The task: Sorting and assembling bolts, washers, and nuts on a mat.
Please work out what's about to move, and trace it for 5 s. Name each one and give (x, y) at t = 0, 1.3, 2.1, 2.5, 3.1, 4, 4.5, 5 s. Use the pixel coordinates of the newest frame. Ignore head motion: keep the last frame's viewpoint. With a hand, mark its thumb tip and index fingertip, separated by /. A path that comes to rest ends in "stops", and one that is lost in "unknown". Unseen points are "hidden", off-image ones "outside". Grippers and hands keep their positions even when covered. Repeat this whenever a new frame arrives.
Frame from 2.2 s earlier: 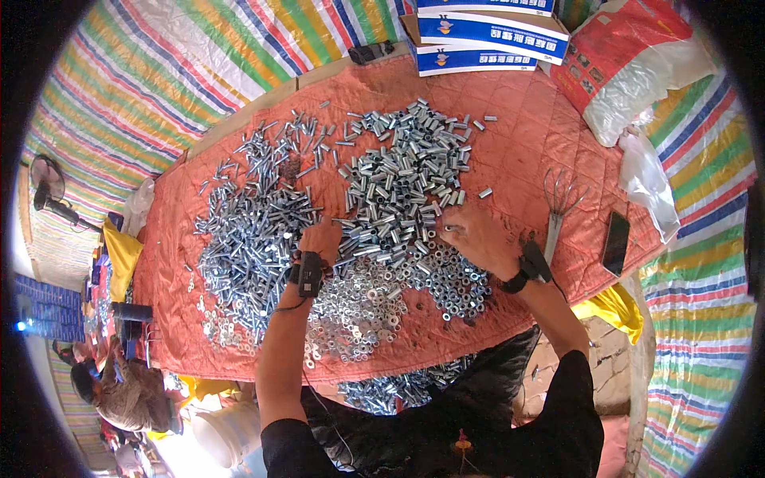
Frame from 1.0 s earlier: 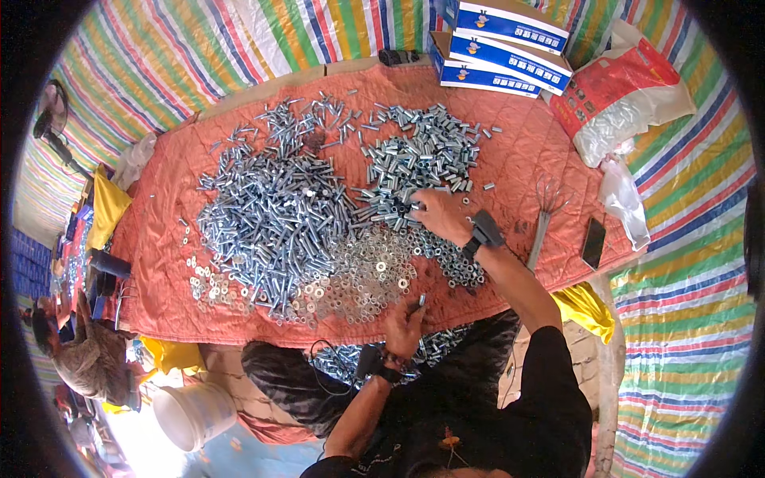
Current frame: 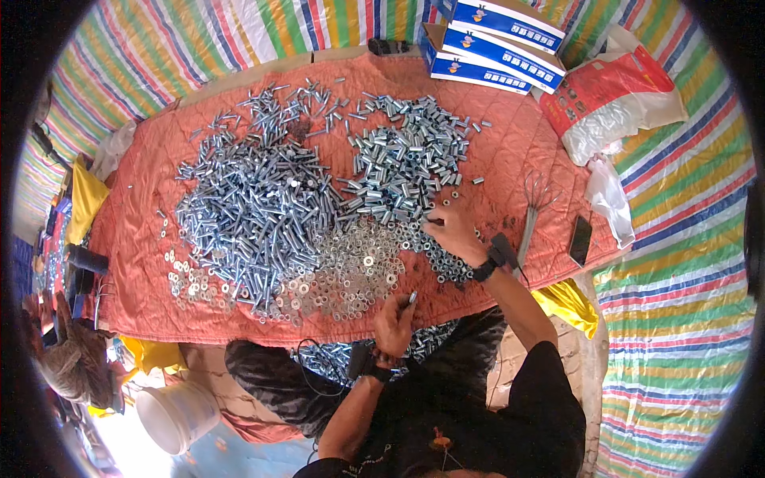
steel bolt: (411, 299) (407, 299) (406, 303) (401, 307) (393, 309) (395, 306) (404, 301) (402, 299)
metal sleeve tube: (426, 220) (412, 293) (405, 305) (398, 311) (391, 312) (392, 308) (402, 304) (400, 301)
flat washer: hidden hidden hidden hidden (395, 284) (398, 301) (407, 298) (405, 295)
left hand: (411, 303)/(409, 299) (410, 303)/(409, 298) (407, 309)/(406, 299) (402, 313)/(402, 305) (396, 316)/(395, 303) (397, 312)/(397, 303) (403, 307)/(403, 295) (402, 305)/(403, 296)
right hand: (424, 225)/(435, 227) (424, 291)/(415, 282) (402, 277)/(402, 268) (401, 278)/(403, 273) (398, 285)/(398, 281) (401, 298)/(402, 295) (412, 283)/(413, 281) (414, 251)/(420, 250)

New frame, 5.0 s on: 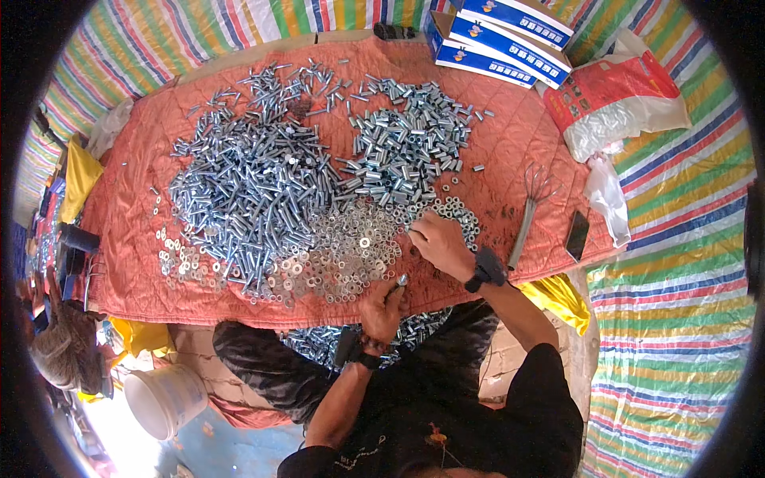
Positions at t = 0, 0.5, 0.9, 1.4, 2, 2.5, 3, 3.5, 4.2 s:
hex nut: (409, 231) (406, 279) (401, 282) (405, 284) (403, 279) (401, 279) (398, 279) (401, 279) hidden
left hand: (399, 289)/(399, 281) (399, 289)/(399, 280) (398, 290)/(398, 282) (397, 290)/(398, 281) (396, 289)/(396, 280) (396, 289)/(395, 282) (393, 288)/(392, 282) (394, 287)/(394, 281) (404, 337)/(400, 331)
right hand: (414, 235)/(420, 235) (412, 283)/(411, 277) (404, 285)/(411, 276) (424, 278)/(419, 259) (423, 286)/(418, 266) (414, 288)/(417, 258) (410, 303)/(412, 268) (411, 301)/(410, 274) (474, 177)/(485, 169)

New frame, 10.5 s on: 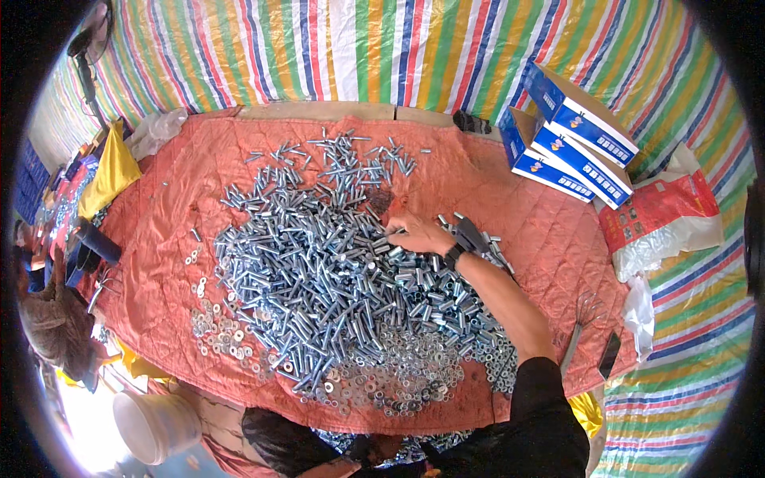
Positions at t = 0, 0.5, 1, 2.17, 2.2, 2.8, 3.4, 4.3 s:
metal sleeve tube: hidden hidden hidden hidden hidden (462, 366) (448, 399) (426, 408)
right hand: (390, 238)/(391, 235) (413, 283)/(415, 279) (411, 316)/(417, 313) (459, 330)/(464, 328) (459, 332)/(464, 329) (469, 369)/(469, 360) (454, 398)/(452, 388) (448, 403)/(447, 391)

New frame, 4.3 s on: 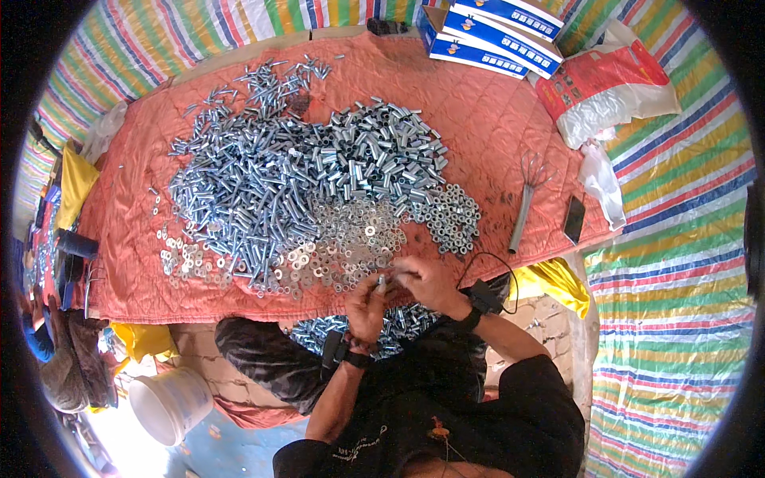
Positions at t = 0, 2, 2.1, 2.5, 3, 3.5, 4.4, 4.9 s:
steel bolt: (381, 282) (382, 279) (383, 279) (386, 279) (398, 276) stops
metal sleeve tube: (380, 286) (380, 282) (381, 282) (383, 282) (394, 280) stops
flat washer: hidden (401, 260) (398, 263) (390, 274) (400, 274) (400, 270) hidden hidden
hex nut: hidden hidden hidden hidden hidden (432, 237) (402, 272) (404, 271)
left hand: (381, 287)/(383, 274) (381, 285)/(381, 275) (382, 285)/(382, 273) (388, 286)/(387, 275) (396, 282)/(395, 270) (398, 277)/(399, 269) stops
right hand: (400, 275)/(396, 263) (405, 260)/(404, 262) (404, 261)/(402, 263) (397, 276)/(397, 265) (430, 253)/(433, 249) (439, 246)/(443, 244) (403, 275)/(410, 268) (408, 280)/(405, 273)

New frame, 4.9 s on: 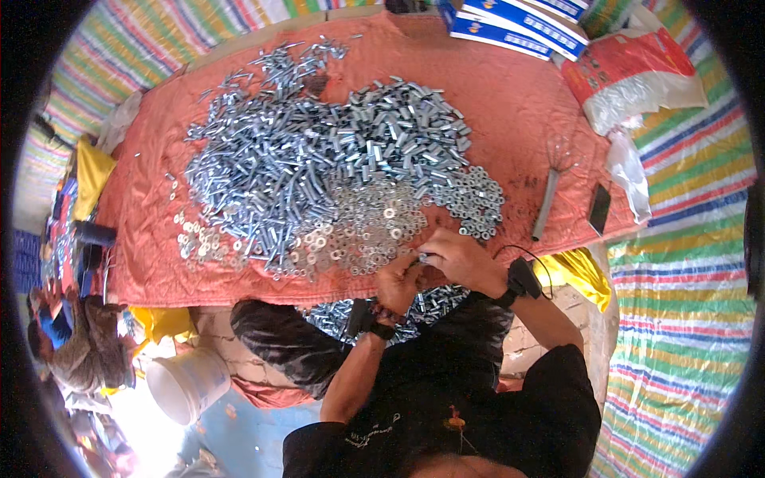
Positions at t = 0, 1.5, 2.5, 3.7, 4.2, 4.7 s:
steel bolt: hidden hidden (316, 207) (399, 259) (402, 277) (408, 272)
metal sleeve tube: hidden hidden (418, 224) (414, 256) (406, 274) (405, 277)
left hand: (418, 263)/(422, 255) (429, 298)/(433, 287) (314, 221)/(311, 223) (391, 259)/(401, 257) (405, 281)/(407, 270) (409, 277)/(408, 272)
right hand: (427, 265)/(424, 257) (439, 209)/(436, 197) (412, 231)/(414, 221) (411, 260)/(416, 251) (410, 273)/(412, 268) (392, 219)/(394, 212)

